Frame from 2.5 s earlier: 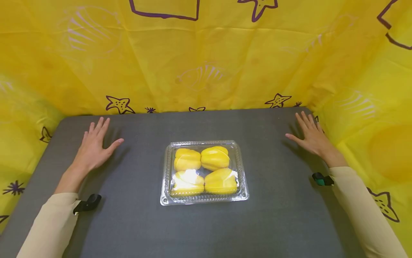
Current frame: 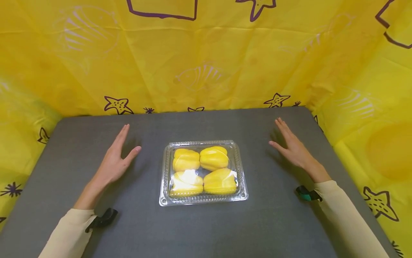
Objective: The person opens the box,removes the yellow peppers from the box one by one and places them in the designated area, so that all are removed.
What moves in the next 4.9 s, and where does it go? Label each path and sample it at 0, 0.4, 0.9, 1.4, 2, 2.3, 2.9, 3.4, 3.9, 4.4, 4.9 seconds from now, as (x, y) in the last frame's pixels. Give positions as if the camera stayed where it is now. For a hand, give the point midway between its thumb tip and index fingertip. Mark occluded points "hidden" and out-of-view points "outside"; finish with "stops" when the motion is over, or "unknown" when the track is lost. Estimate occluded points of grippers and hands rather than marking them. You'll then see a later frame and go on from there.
right hand: (272, 131) (267, 135) (260, 142) (256, 147) (249, 158) (244, 166) (237, 180) (232, 180) (231, 179) stops

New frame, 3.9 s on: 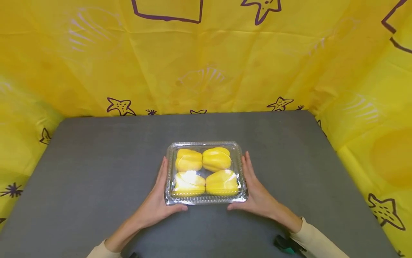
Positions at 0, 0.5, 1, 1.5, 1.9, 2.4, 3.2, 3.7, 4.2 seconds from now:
left hand: (173, 185) (174, 185) (176, 183) (176, 182) (174, 181) (170, 181) (169, 178) (165, 171) (163, 168)

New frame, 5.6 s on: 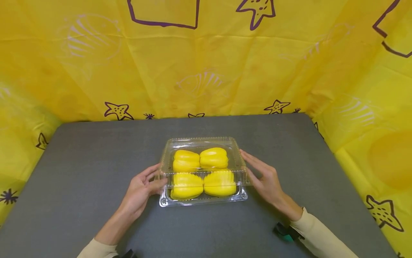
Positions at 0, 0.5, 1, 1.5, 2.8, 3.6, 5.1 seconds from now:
clear plastic clamshell box: (203, 171) (202, 172) (202, 171) (203, 171) (202, 168) (202, 165) (202, 158)
right hand: (242, 162) (241, 160) (242, 159) (242, 155) (240, 141) (239, 134) (235, 120)

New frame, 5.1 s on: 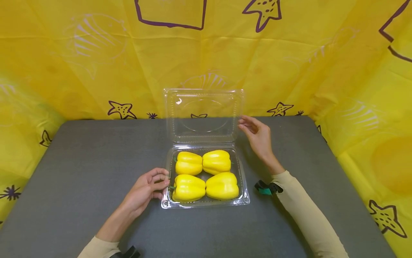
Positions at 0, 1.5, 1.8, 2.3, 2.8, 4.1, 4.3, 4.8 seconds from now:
clear plastic clamshell box: (205, 159) (205, 167) stops
right hand: (239, 122) (234, 126) (233, 126) (233, 127) (233, 129) (237, 136) (237, 139) (236, 148)

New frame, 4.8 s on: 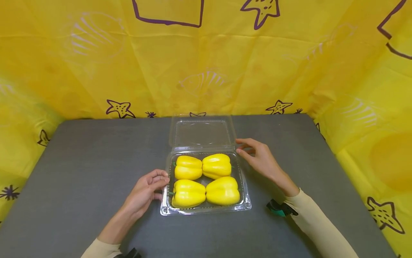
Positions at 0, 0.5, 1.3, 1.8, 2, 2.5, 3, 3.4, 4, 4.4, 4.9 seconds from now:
right hand: (235, 146) (231, 155) (230, 178) (230, 192) (230, 193) (230, 192) (228, 185) (228, 190) stops

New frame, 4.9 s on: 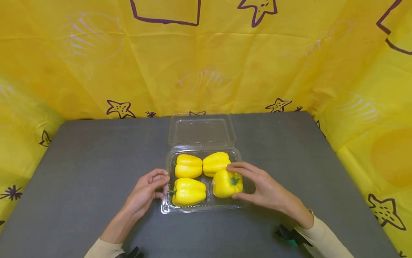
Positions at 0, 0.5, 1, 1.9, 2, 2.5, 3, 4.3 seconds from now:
yellow bell pepper: (227, 183) (231, 179) (237, 176) (243, 166) (245, 166) (250, 156) (253, 151) (255, 135)
right hand: (228, 186) (232, 181) (236, 178) (245, 169) (246, 168) (252, 159) (256, 152) (255, 134)

